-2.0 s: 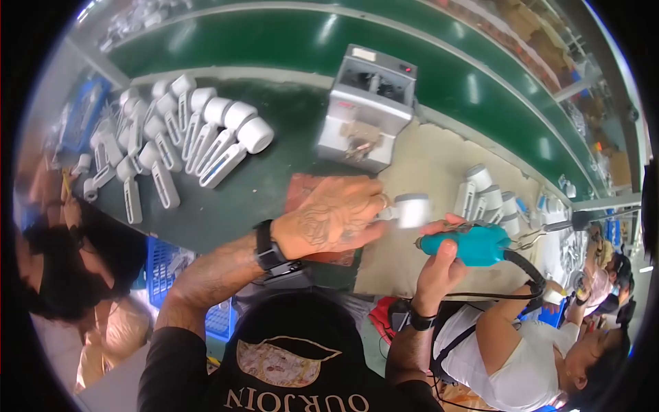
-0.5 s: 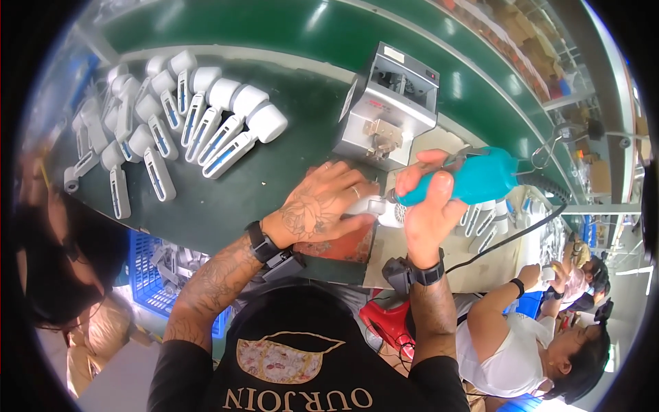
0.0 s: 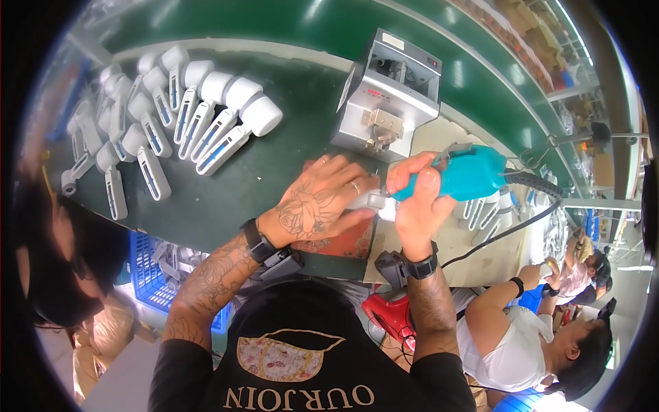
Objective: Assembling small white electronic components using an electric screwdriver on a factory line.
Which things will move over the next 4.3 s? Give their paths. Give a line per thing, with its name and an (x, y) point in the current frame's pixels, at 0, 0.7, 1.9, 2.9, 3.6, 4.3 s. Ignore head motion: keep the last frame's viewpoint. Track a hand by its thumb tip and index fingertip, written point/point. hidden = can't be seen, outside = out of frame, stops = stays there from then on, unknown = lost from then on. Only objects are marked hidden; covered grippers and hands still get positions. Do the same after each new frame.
teal electric screwdriver: (458, 176) (453, 109) (458, 199) (466, 266) (481, 290) (494, 225)
white handheld fan: (373, 203) (370, 202) (368, 200) hidden (83, 176) (83, 176)
white handheld fan: (476, 188) (476, 188) (476, 188) (476, 188) (466, 180) (390, 215)
left hand: (365, 214)/(373, 184) (362, 212)/(374, 184) (357, 206)/(368, 184) (95, 169)/(89, 156) (459, 191)/(452, 177) (374, 222)/(379, 198)
right hand: (427, 171)/(411, 164) (427, 97)/(410, 93) (430, 196)/(414, 186) (457, 284)/(432, 240) (465, 296)/(454, 261) (484, 221)/(459, 190)

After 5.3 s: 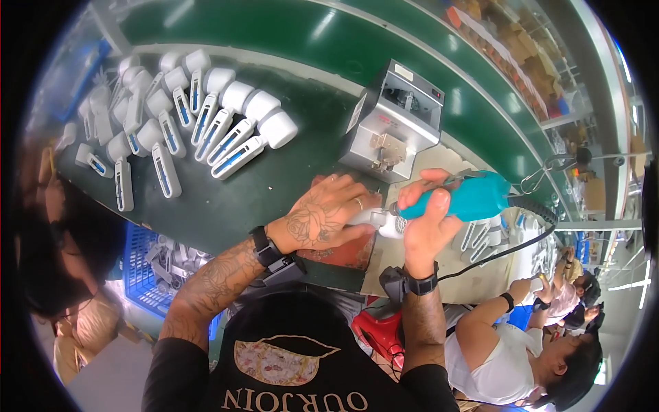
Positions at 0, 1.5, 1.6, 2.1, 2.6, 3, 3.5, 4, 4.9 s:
teal electric screwdriver: (461, 199) (471, 153) (465, 133) (470, 194) (454, 220) (436, 228) (476, 196) (473, 207) (469, 204)
white handheld fan: (379, 220) (381, 221) (379, 215) (382, 223) (376, 213) (373, 222) (393, 227) stops
right hand: (444, 190)/(425, 172) (449, 140)/(434, 133) (442, 119)/(430, 116) (445, 180)/(427, 170) (431, 217)/(415, 207) (415, 220)/(409, 211) (472, 181)/(472, 174) (466, 191)/(465, 180) (463, 191)/(461, 178)

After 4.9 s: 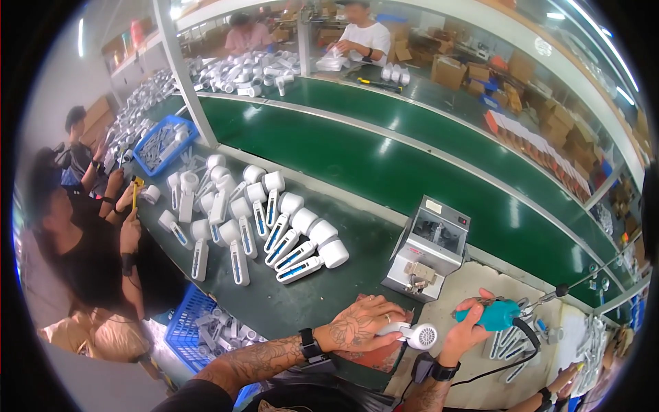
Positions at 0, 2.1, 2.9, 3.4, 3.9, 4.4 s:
teal electric screwdriver: (489, 314) (496, 297) (485, 316) (488, 311) (490, 316) (502, 325)
white handheld fan: (409, 333) (405, 333) (406, 335) (410, 339) (408, 339) (296, 292)
left hand: (397, 334)/(406, 319) (397, 333)/(402, 319) (399, 337)/(404, 319) (402, 342)/(408, 319) (397, 343)/(405, 319) (302, 312)/(295, 295)
right hand: (481, 303)/(484, 291) (490, 286)/(489, 279) (477, 304)/(484, 294) (479, 302)/(483, 291) (479, 305)/(485, 296) (496, 312)/(499, 302)

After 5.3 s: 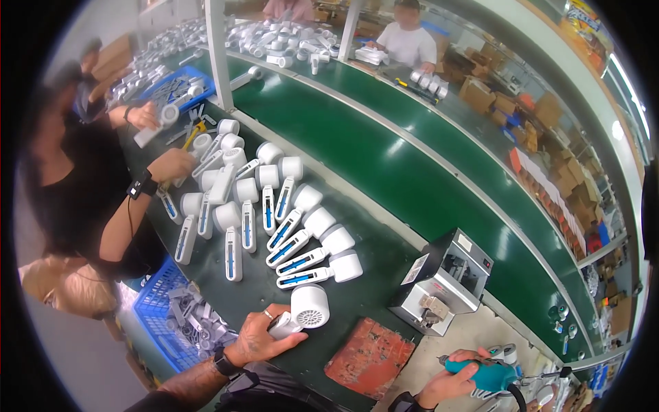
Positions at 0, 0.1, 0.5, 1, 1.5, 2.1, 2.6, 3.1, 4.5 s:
white handheld fan: (298, 316) (296, 318) (299, 317) (220, 239) (181, 176) (181, 176) (181, 176) (181, 176) hidden
left hand: (303, 338)/(292, 315) (304, 338)/(291, 315) (304, 336)/(293, 311) (232, 262)/(227, 242) (190, 210)/(169, 187) (282, 280)/(280, 254) (368, 260)/(370, 250) (376, 286)/(388, 275) (396, 304)/(398, 299)
right hand: (476, 365)/(473, 356) (475, 366)/(476, 353) (475, 364)/(479, 349) (480, 361)/(481, 347) (472, 361)/(477, 346) (469, 362)/(475, 347) (470, 361)/(475, 348) (464, 362)/(473, 348) (468, 380)/(479, 358)

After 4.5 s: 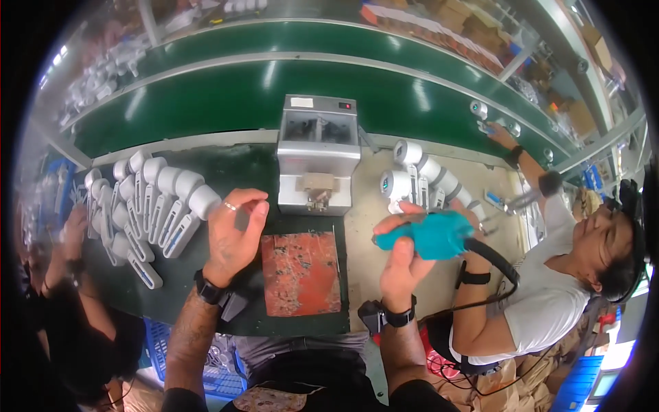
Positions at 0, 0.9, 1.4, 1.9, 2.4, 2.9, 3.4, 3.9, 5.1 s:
teal electric screwdriver: (427, 236) (447, 279) (434, 281) (441, 288) (396, 246) (396, 243) (396, 250) (407, 245) (389, 207)
white handheld fan: (397, 194) (396, 234) (346, 262) (338, 256) (325, 260) (325, 261) (327, 267) (330, 259) (325, 254)
left hand: (269, 206)/(270, 200) (386, 253)/(399, 222) (340, 265)/(344, 246) (336, 263)/(336, 245) (334, 265)/(330, 247) (334, 268)/(323, 255) (335, 271)/(323, 255) (335, 262)/(330, 246) (331, 263)/(326, 242)
right hand: (409, 241)/(413, 208) (431, 289)/(430, 250) (431, 288)/(423, 243) (468, 310)/(419, 268) (403, 263)/(367, 214) (396, 256)/(360, 206) (388, 264)/(360, 213) (405, 254)/(369, 209) (365, 211)/(358, 198)

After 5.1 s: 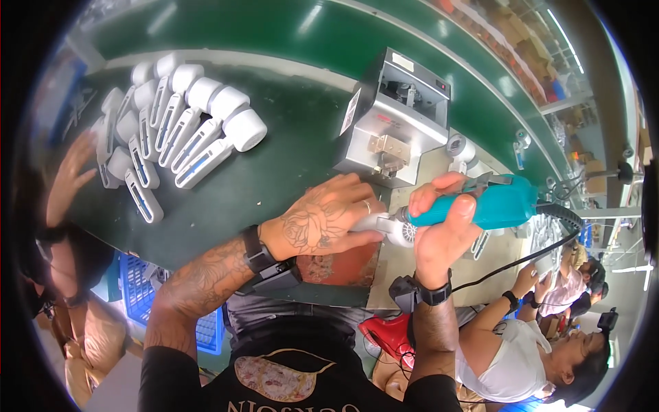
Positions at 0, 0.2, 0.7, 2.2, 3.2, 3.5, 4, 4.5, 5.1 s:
teal electric screwdriver: (479, 204) (474, 202) (472, 142) (482, 239) (471, 242) (468, 245) (480, 252) (472, 242) (486, 245)
left hand: (376, 235)/(377, 211) (377, 234)/(378, 209) (375, 231)/(378, 206) (369, 227)/(382, 207) (371, 236)/(372, 230) (366, 235)/(371, 228) (369, 234)/(375, 226) (369, 237)/(374, 227) (364, 224)/(376, 218)
right hand: (468, 203)/(439, 181) (458, 196)/(433, 188) (451, 131)/(430, 124) (493, 254)/(450, 212) (480, 258)/(443, 213) (468, 262)/(441, 214) (481, 267)/(451, 220) (474, 258)/(441, 214) (491, 258)/(455, 209)

